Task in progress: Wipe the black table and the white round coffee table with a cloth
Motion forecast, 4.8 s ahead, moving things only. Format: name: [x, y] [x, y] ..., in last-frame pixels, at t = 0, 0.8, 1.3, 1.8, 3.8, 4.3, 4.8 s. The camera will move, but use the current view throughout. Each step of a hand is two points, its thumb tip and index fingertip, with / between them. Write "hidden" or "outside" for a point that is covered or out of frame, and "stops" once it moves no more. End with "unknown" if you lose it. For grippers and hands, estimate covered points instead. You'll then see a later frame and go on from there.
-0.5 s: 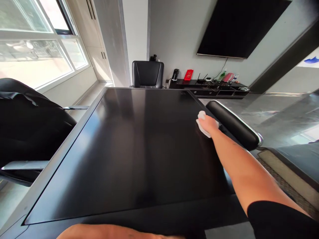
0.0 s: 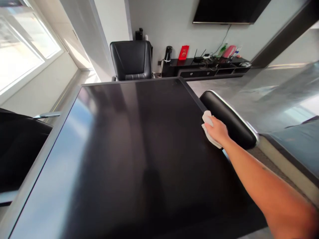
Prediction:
white cleaning cloth: [210, 129] [222, 140] [223, 144] [284, 204] [263, 82] [237, 53] [207, 44]
right hand: [206, 124]/[207, 118] [212, 143]/[212, 136] [212, 147]/[208, 136] outside/[267, 180] unknown

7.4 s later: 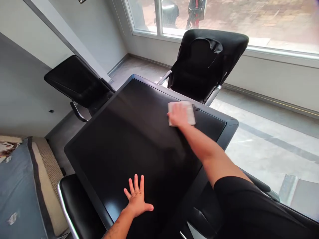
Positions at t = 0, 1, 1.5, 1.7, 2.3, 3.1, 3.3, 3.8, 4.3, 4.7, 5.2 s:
white cleaning cloth: [182, 113] [153, 107] [172, 99] [186, 104] [227, 127] [142, 133] [132, 151] [204, 114] [179, 177] [209, 146] [224, 131]
left hand: [149, 209]/[141, 177] [150, 213]/[140, 179] [149, 211]/[139, 179] [148, 209]/[140, 177] [150, 209]/[142, 176] [150, 208]/[142, 176] [149, 208]/[141, 175] [148, 207]/[140, 176] [147, 203]/[141, 175] stops
right hand: [167, 114]/[173, 106] [142, 109]/[143, 102] [162, 95]/[167, 89] [175, 98]/[181, 93] [218, 119]/[227, 115] [131, 138]/[129, 129] [122, 161]/[115, 152] [190, 111]/[193, 103] [166, 183]/[161, 168] [195, 148]/[192, 136] [210, 126]/[218, 118]

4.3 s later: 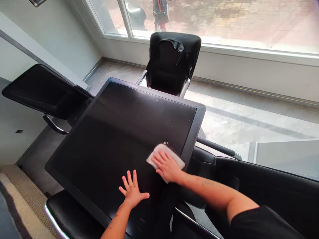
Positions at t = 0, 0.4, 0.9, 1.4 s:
white cleaning cloth: [165, 161] [186, 129] [196, 115] [177, 167]
right hand: [156, 170]/[149, 157] [176, 134]/[173, 125] [185, 113]/[190, 106] [172, 175]/[169, 162]

